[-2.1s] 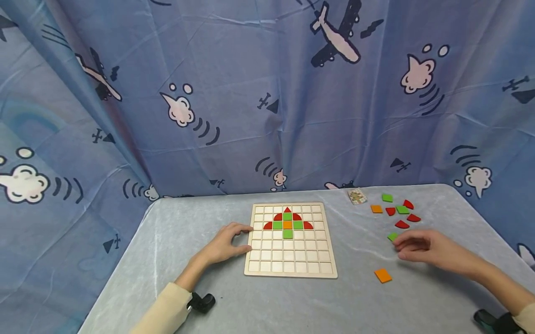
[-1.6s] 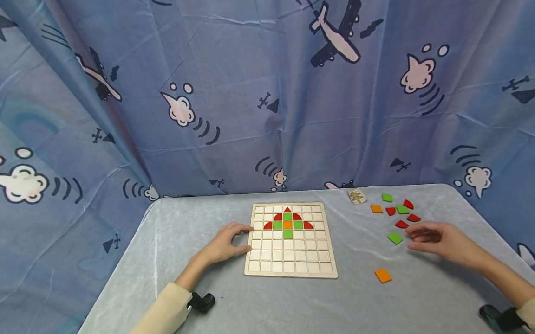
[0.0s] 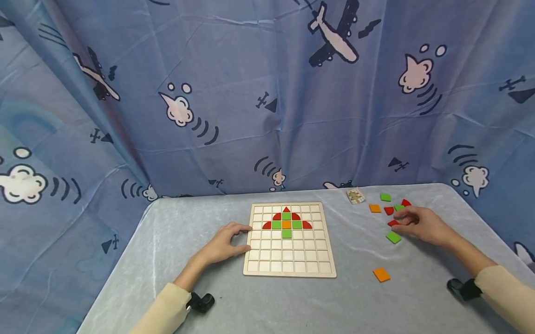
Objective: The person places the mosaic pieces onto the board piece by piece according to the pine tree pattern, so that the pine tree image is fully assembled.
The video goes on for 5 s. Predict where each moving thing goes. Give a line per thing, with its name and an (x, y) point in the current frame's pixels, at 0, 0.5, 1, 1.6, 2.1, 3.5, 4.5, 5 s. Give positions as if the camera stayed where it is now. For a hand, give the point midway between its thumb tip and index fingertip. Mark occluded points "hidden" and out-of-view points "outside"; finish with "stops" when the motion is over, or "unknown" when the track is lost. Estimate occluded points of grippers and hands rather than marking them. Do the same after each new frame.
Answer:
red quarter-circle mosaic piece: (393, 224) (396, 224) (399, 222) (388, 222) (350, 224) (286, 231) (277, 233) (277, 234)
right hand: (400, 224) (400, 227) (401, 224) (392, 216) (359, 220) (295, 228) (286, 229) (287, 231)

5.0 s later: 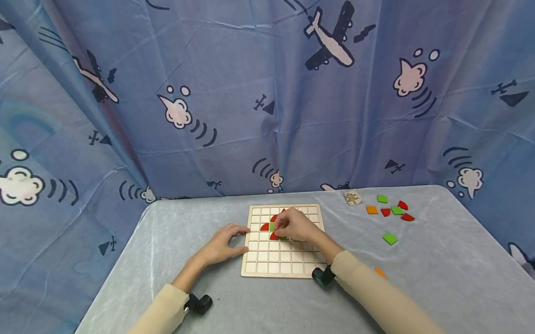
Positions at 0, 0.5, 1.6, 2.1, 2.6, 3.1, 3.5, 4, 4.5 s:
right hand: (284, 232) (284, 233) (285, 233) (287, 231) (315, 223) (368, 219) (405, 218) (417, 215) (412, 217)

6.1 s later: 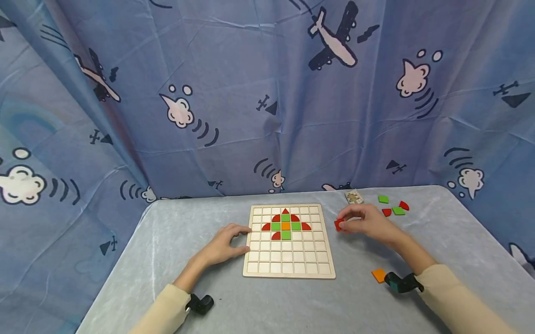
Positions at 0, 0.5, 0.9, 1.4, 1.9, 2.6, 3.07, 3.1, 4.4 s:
red quarter-circle mosaic piece: (339, 225) (321, 231) (309, 233) (300, 235) stops
right hand: (347, 222) (328, 229) (315, 229) (307, 231) (304, 232) (304, 233) (312, 230) (314, 230) (392, 223)

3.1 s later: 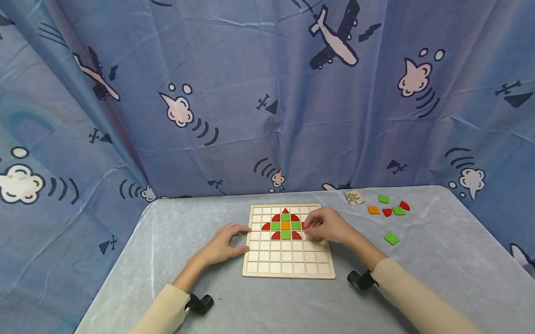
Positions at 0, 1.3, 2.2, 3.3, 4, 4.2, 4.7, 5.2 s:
orange square mosaic piece: (374, 210) (374, 210) (374, 210) (374, 210) (374, 210) (374, 210) (363, 212) (340, 214)
right hand: (314, 230) (392, 224) (395, 227) (379, 213) (379, 213) (377, 212) (367, 215) (347, 215)

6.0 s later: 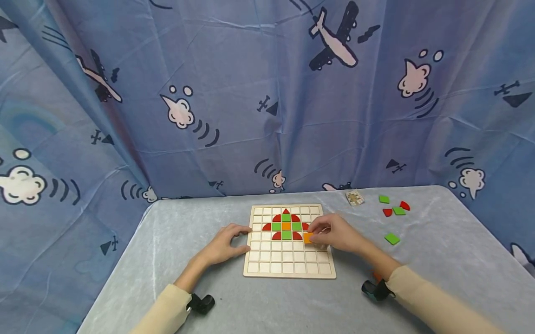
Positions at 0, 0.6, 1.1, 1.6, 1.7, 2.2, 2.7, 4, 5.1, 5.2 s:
orange square mosaic piece: (309, 238) (293, 246) (289, 245) stops
right hand: (318, 236) (303, 242) (299, 243) (298, 243) (298, 243) (298, 243) (301, 243) (388, 232) (397, 239) (397, 239)

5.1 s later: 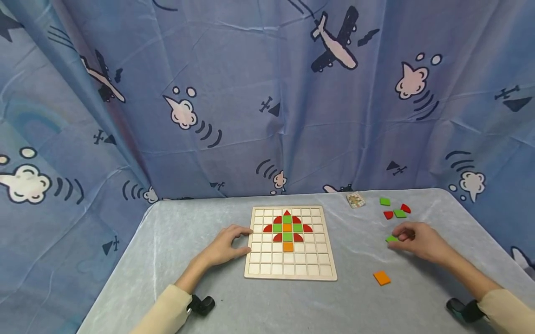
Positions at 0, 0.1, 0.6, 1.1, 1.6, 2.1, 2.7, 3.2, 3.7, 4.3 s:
green square mosaic piece: (392, 239) (392, 239) (389, 239) (376, 233) (349, 233) (333, 233) (309, 238) (289, 242) (282, 245) (277, 247)
right hand: (399, 241) (398, 241) (395, 242) (381, 236) (358, 232) (340, 231) (316, 235) (300, 240) (290, 242) (285, 243)

